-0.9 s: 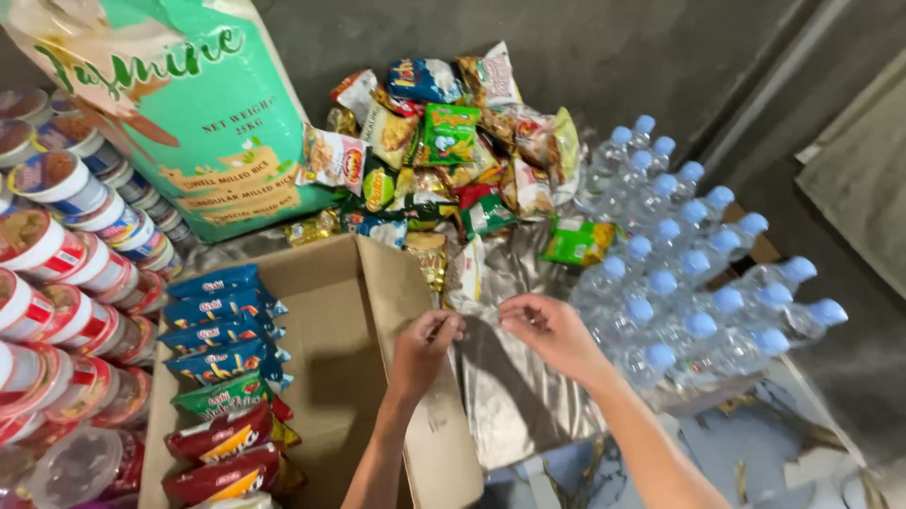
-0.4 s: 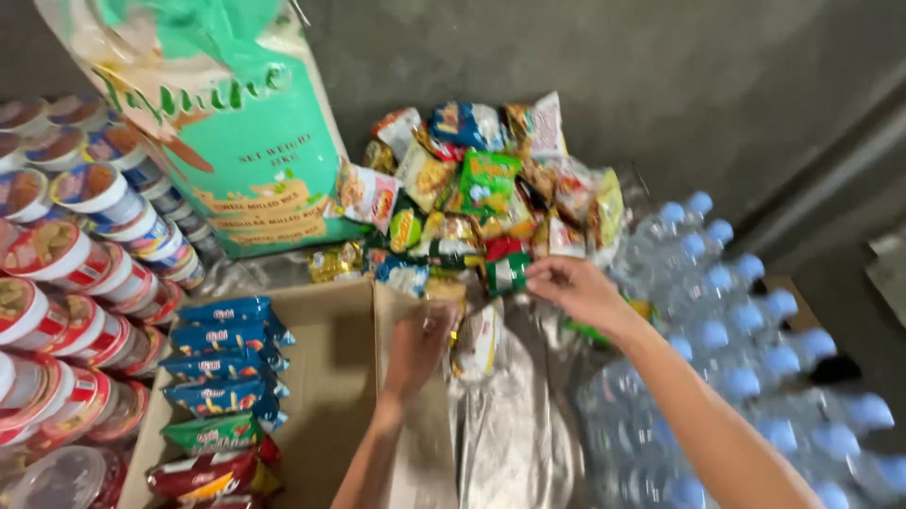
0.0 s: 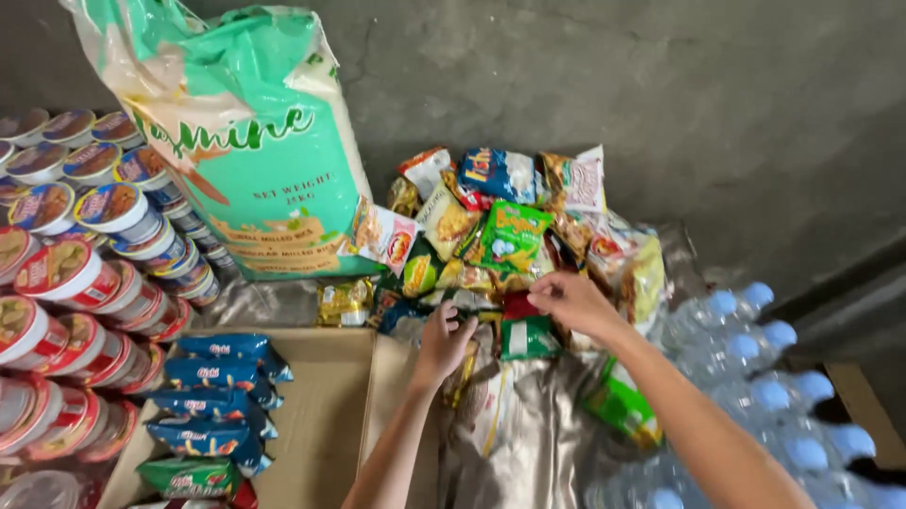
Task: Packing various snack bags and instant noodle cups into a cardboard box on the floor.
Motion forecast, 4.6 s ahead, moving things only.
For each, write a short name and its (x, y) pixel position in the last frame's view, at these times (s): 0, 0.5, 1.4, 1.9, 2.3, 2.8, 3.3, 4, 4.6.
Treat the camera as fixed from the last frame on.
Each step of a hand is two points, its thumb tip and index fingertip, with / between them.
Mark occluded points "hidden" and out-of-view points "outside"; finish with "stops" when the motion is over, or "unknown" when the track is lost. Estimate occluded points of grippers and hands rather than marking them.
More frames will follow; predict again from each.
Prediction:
bright green Oishi snack bag with cartoon eyes: (510, 238) (513, 240) (509, 254) (514, 252) (524, 261) (523, 290) (430, 355) outside (297, 478)
cream Oishi Cracklings bag: (447, 222) (447, 222) (454, 228) (464, 228) (462, 232) (422, 311) (307, 448) outside outside
left hand: (474, 321)/(451, 303) (448, 248)/(417, 251) (455, 245)/(435, 246) (456, 225)/(438, 246) (456, 232)/(429, 241) (420, 308)/(402, 285) (312, 438)/(289, 415) outside outside
right hand: (532, 298)/(533, 295) (523, 252)/(546, 243) (509, 254)/(525, 242) (515, 254)/(528, 243) (524, 260)/(527, 248) (520, 291)/(528, 272) (425, 359)/(419, 331) outside/(304, 479) (294, 483)/(302, 447)

